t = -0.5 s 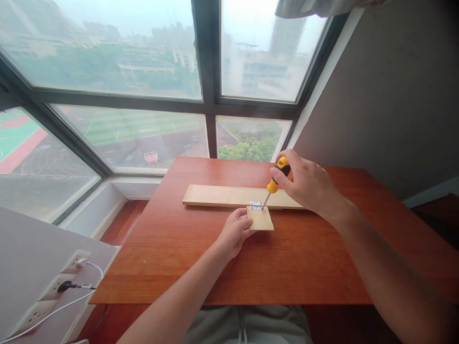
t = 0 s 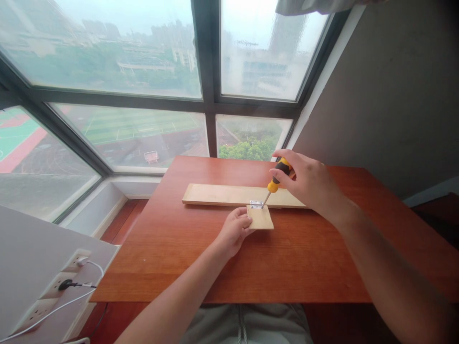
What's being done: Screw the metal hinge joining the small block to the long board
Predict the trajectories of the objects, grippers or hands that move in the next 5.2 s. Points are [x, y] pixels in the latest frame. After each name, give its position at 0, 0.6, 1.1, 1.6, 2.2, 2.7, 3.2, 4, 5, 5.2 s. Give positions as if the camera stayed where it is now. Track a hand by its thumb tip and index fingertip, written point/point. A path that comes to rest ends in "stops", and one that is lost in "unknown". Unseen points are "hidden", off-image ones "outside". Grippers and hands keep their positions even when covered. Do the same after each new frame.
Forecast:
yellow and black screwdriver: [275, 182] [277, 183] [278, 182] [286, 183] [280, 201] [289, 205] stops
small hinged wooden block: [260, 218] [260, 217] [259, 218] [259, 220] [256, 219] [256, 219] [261, 209] [253, 193] [262, 206] [262, 210]
left hand: [255, 220]/[253, 211] [256, 221]/[253, 211] [256, 221]/[252, 211] [254, 221]/[254, 212] [240, 218]/[245, 213] [240, 216]/[250, 212] [248, 211]/[255, 207] [247, 187]/[247, 185] [253, 209]/[256, 210] [254, 215]/[258, 217]
right hand: [274, 171]/[273, 159] [277, 175]/[276, 165] [274, 170]/[288, 168] [299, 164]/[303, 173] [290, 203]/[277, 199] [283, 207]/[281, 206] stops

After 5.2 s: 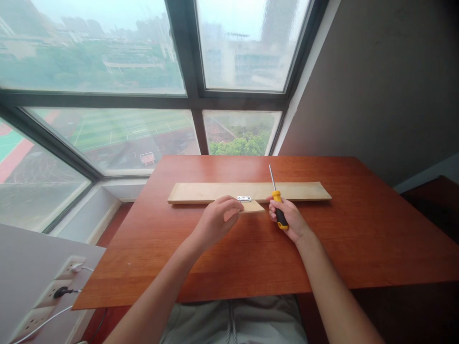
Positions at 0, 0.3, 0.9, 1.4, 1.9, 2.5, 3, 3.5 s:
yellow and black screwdriver: [277, 199] [277, 198] [272, 199] [273, 199] [277, 196] [281, 192] [279, 189] [275, 181]
small hinged wooden block: [250, 206] [249, 213] [245, 215] [248, 211] [256, 195] [259, 191] stops
long wooden board: [249, 192] [249, 192] [249, 192] [251, 189] [257, 177] [261, 174] stops
left hand: [240, 212]/[244, 213] [236, 224]/[246, 215] [223, 202]/[229, 191] [229, 196]/[232, 188] [240, 184]/[241, 177] [243, 180]/[244, 174] [242, 182]/[243, 169] [243, 196]/[245, 194]

